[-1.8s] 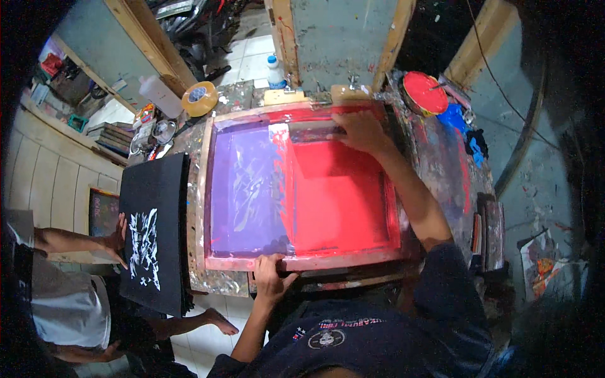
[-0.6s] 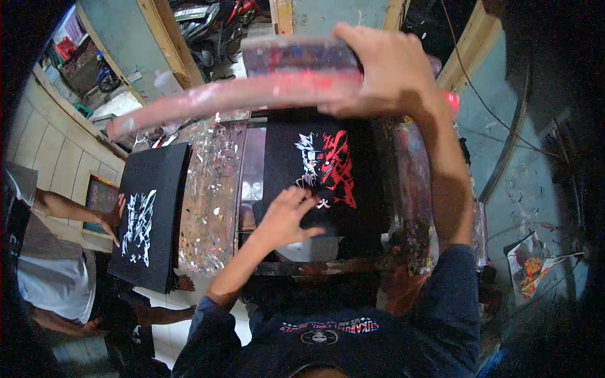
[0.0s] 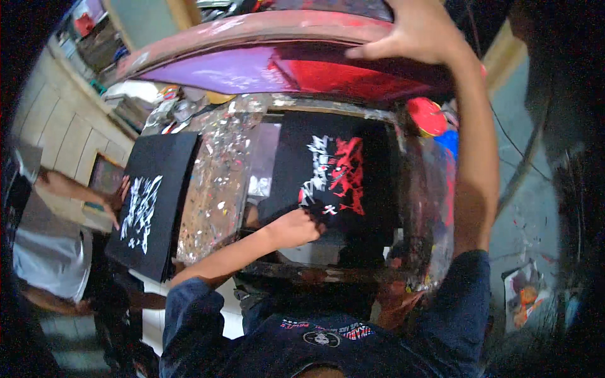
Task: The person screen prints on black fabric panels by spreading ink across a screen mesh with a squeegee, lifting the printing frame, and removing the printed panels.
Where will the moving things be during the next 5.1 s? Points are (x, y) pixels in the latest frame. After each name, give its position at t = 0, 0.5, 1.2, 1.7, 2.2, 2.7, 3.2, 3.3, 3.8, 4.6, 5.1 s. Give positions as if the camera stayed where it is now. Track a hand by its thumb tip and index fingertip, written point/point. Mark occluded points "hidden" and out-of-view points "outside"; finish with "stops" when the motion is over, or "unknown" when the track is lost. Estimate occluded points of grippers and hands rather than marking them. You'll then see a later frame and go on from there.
wooden screen printing frame: (288, 59) (288, 55) (287, 51) (323, 48) (314, 51) (316, 50) (314, 56) (314, 57) (308, 54) (317, 54) (318, 54)
black printed fabric panel: (331, 175) (150, 219) (137, 216) (137, 216) hidden hidden hidden hidden hidden hidden hidden
black printed fabric panel: hidden (326, 184) (326, 184) (339, 177) (337, 179) (337, 179) (336, 178) (335, 178) (336, 179) hidden hidden
clear film with red design: (430, 189) (426, 185) (422, 180) (340, 178) (340, 183) (340, 182) (341, 182) (340, 182) (339, 183) hidden hidden
left hand: (306, 235)/(306, 227) (105, 224)/(106, 214) (444, 246)/(448, 231) (284, 219)/(285, 186) (280, 223)/(282, 185) unknown

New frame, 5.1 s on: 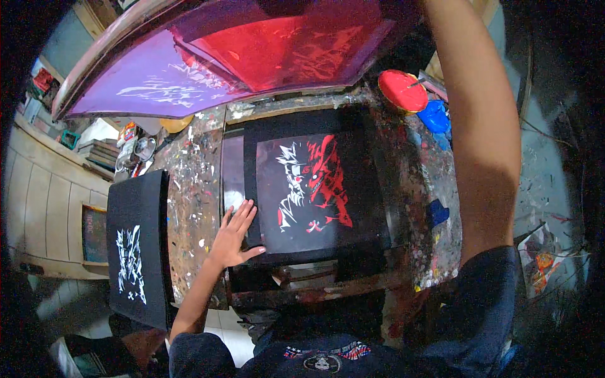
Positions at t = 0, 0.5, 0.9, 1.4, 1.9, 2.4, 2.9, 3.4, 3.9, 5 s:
wooden screen printing frame: (234, 55) (234, 60) (229, 50) (230, 63) (272, 197) (273, 195) (273, 197) (272, 195) (276, 195) (261, 199)
wooden squeegee: hidden hidden hidden outside (321, 262) (310, 244) (300, 143) (287, 121) (297, 141) (305, 239)
clear film with red design: hidden (317, 187) (327, 185) (413, 170) stops
right hand: outside outside outside (295, 64)/outside (331, 278)/(332, 260) (334, 249)/(330, 234) (308, 150)/(317, 139) (291, 127)/(299, 110) (307, 145)/(313, 126) (316, 251)/(333, 221)

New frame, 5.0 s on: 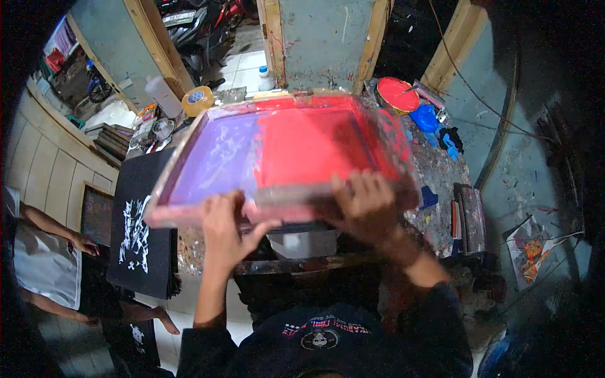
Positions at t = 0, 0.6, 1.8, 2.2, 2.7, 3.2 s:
wooden screen printing frame: (279, 159) (265, 63) (254, 57) (246, 54) (272, 43) (265, 43)
wooden squeegee: (312, 195) (290, 15) hidden hidden hidden hidden
black printed fabric panel: hidden (315, 164) (165, 237) (138, 234) stops
black printed fabric panel: hidden hidden (294, 167) (294, 167) (316, 165) (314, 165)
clear film with red design: (399, 140) (399, 140) (399, 140) (330, 149) (325, 162) (320, 161)
left hand: (272, 221)/(243, 207) (346, 216)/(339, 190) (106, 255)/(107, 250) (348, 200)/(352, 178) (265, 217)/(259, 183) (268, 221)/(261, 184)
right hand: (321, 207)/(336, 178) (319, 53)/(341, 6) (332, 5)/outside (309, 14)/outside stops

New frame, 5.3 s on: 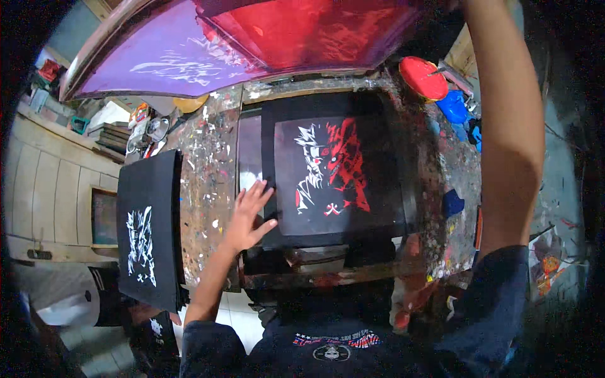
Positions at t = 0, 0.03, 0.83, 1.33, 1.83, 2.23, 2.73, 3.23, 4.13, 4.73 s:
wooden screen printing frame: (246, 40) (246, 40) (244, 35) (247, 27) (250, 19) (261, 80) (291, 180) (290, 178) (291, 175) (297, 182)
wooden squeegee: hidden hidden hidden hidden hidden (286, 17) (334, 246) (322, 204) (315, 100) (322, 189)
clear film with red design: (337, 172) (338, 171) (337, 171) (357, 161) (377, 150) (429, 166) stops
right hand: outside outside outside outside outside (326, 89)/(349, 12) (341, 265)/(349, 246) (347, 210)/(346, 191) (318, 109)/(328, 88) (346, 195)/(345, 180)

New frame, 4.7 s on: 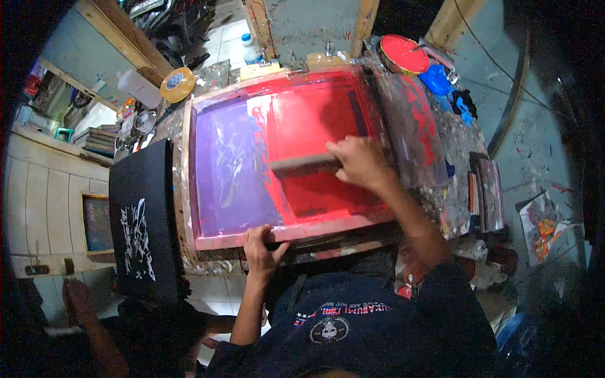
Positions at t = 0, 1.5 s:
wooden screen printing frame: (288, 161) (233, 27)
wooden squeegee: (314, 164) outside
left hand: (287, 241)/(268, 228) (332, 209)/(329, 182)
right hand: (339, 168)/(336, 154) outside

